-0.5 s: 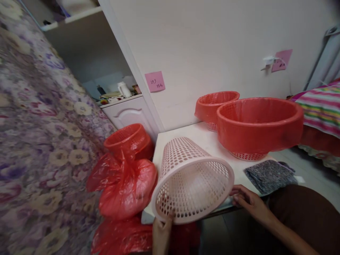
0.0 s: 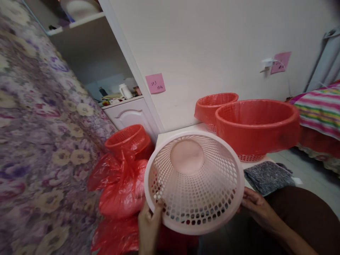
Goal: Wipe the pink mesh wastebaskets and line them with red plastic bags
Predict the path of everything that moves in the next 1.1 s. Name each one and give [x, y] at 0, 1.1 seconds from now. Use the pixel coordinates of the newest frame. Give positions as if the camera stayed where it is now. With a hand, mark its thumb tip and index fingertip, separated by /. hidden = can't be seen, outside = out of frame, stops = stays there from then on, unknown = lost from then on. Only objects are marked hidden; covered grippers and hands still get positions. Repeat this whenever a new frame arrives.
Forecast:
pink mesh wastebasket: [193, 181] [196, 162]
left hand: [160, 197]/[158, 190] [148, 160]/[157, 161]

